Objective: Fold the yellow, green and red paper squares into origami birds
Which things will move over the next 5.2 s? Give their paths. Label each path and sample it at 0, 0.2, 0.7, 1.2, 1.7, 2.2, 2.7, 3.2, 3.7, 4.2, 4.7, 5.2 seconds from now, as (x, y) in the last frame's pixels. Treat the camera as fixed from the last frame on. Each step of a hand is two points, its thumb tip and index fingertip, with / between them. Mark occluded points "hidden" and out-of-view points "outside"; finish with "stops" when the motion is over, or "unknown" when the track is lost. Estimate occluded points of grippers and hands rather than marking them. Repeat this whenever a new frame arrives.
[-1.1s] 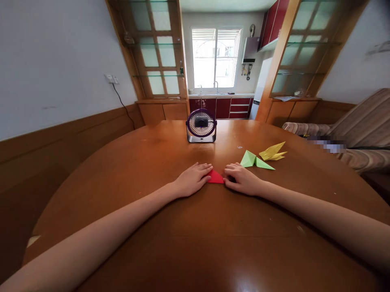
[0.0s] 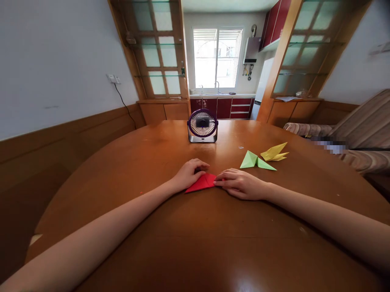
red origami paper: (204, 182) (206, 183) (211, 181) (213, 181) (212, 181) (206, 182) (206, 183) (207, 180) (206, 175) (208, 168) (209, 171) (208, 182)
left hand: (205, 172)/(210, 169) (207, 174)/(211, 176) (211, 182)/(215, 171) (210, 182)/(215, 171) (214, 186)/(215, 170) (206, 191)/(206, 165) (187, 196)/(194, 162) (203, 191)/(209, 168) (208, 182)/(209, 169) (207, 168)/(206, 161) (202, 167)/(208, 161) (200, 182)/(210, 169)
right hand: (226, 189)/(213, 187) (226, 190)/(213, 188) (226, 194)/(211, 189) (230, 190)/(224, 190) (233, 182)/(228, 184) (231, 188)/(225, 190) (232, 187)/(228, 191) (230, 186)/(229, 191) (228, 176)/(225, 176) (212, 169)/(214, 170) (216, 171)/(213, 165) (222, 179)/(213, 176)

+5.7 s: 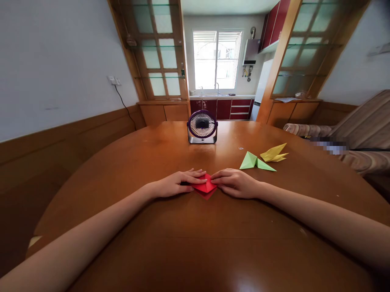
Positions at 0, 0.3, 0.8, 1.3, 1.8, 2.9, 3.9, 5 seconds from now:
red origami paper: (207, 185) (207, 189) (205, 188) (204, 185) (204, 184) (208, 189) (205, 180) (206, 171)
left hand: (196, 190)/(209, 181) (195, 193)/(212, 186) (200, 188)/(210, 183) (201, 187)/(208, 171) (200, 184)/(197, 155) (206, 191)/(214, 178) (208, 189)/(206, 167) (200, 178)/(207, 174)
right hand: (221, 187)/(210, 186) (221, 189)/(211, 189) (219, 201)/(207, 199) (219, 203)/(206, 202) (219, 207)/(205, 205) (225, 188)/(219, 190) (216, 185)/(212, 181) (219, 178)/(213, 176)

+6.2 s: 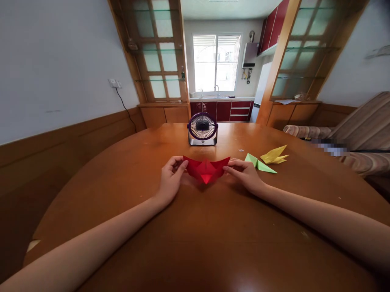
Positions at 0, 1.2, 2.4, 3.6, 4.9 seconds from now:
red origami paper: (206, 170) (209, 174) (208, 178) (209, 178) (208, 174)
left hand: (188, 163)/(187, 163) (192, 169)/(189, 171) (206, 191)/(209, 174) (205, 201)/(207, 177) (198, 183)/(201, 168)
right hand: (224, 169)/(223, 170) (227, 168)/(229, 161) (222, 184)/(210, 180) (221, 187)/(216, 188) (224, 175)/(218, 160)

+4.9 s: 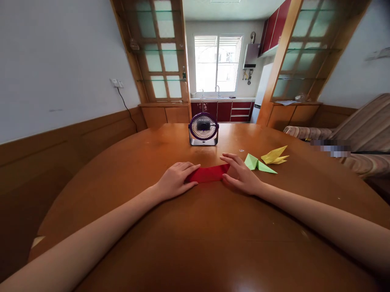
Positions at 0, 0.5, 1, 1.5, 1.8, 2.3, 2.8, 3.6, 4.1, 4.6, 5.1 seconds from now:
red origami paper: (209, 174) (209, 174) (209, 176) (206, 180) (209, 175) (200, 166) (208, 175) (210, 169) (212, 157) (217, 159) (221, 167)
left hand: (199, 182)/(202, 167) (198, 180)/(201, 179) (203, 185)/(205, 172) (201, 188)/(209, 165) (199, 179)/(206, 171) (196, 161)/(197, 159) (205, 171)/(209, 169) (211, 181)/(212, 162) (210, 169)/(210, 148) (211, 171)/(215, 152) (208, 176)/(215, 156)
right hand: (224, 175)/(219, 160) (227, 178)/(218, 172) (229, 180)/(219, 178) (227, 186)/(216, 186) (227, 182)/(218, 175) (218, 177)/(214, 171) (212, 183)/(207, 178) (213, 179)/(209, 175) (213, 168)/(210, 171) (216, 167)/(213, 169) (217, 174)/(216, 172)

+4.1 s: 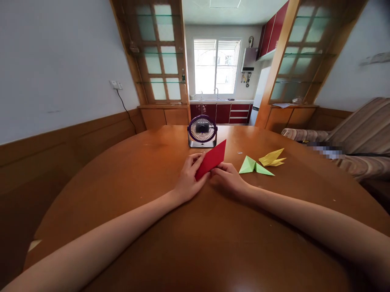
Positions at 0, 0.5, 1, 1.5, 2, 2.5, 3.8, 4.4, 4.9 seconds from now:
red origami paper: (211, 161) (215, 162) (220, 171) (217, 185) (219, 191) (217, 188) (211, 187) (202, 166) (202, 175)
left hand: (209, 172)/(208, 152) (210, 174)/(214, 156) (207, 179)/(214, 160) (203, 185)/(214, 173) (207, 190)/(216, 183) (208, 185)/(211, 183) (207, 178)/(209, 177) (198, 165)/(198, 161) (200, 170)/(200, 167)
right hand: (212, 171)/(209, 174) (215, 170)/(212, 172) (216, 177)/(215, 175) (219, 186)/(209, 176) (215, 180)/(224, 186) (220, 181)/(229, 185) (217, 167)/(218, 171) (216, 171)/(214, 169) (215, 171)/(213, 171)

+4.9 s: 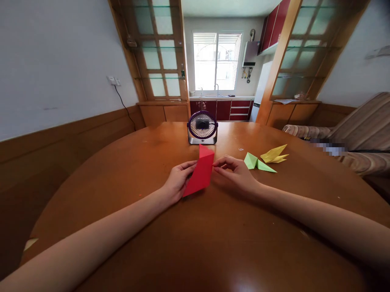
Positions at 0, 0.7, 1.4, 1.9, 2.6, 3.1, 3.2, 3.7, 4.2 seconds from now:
red origami paper: (202, 171) (204, 170) (205, 171) (205, 174) (202, 169) (205, 174) (206, 174) (211, 177) (214, 177)
left hand: (200, 166)/(200, 163) (205, 179)/(207, 165) (206, 182)/(207, 168) (206, 182)/(207, 170) (206, 175)/(206, 168) (207, 176)/(206, 165) (207, 176)/(206, 164) (209, 179)/(207, 165) (210, 180)/(210, 167)
right hand: (215, 168)/(214, 168) (217, 169)/(215, 170) (217, 174)/(214, 174) (219, 177)/(214, 176) (222, 179)/(209, 174) (218, 180)/(210, 178) (218, 179)/(209, 177) (216, 175)/(214, 171) (216, 174)/(212, 174)

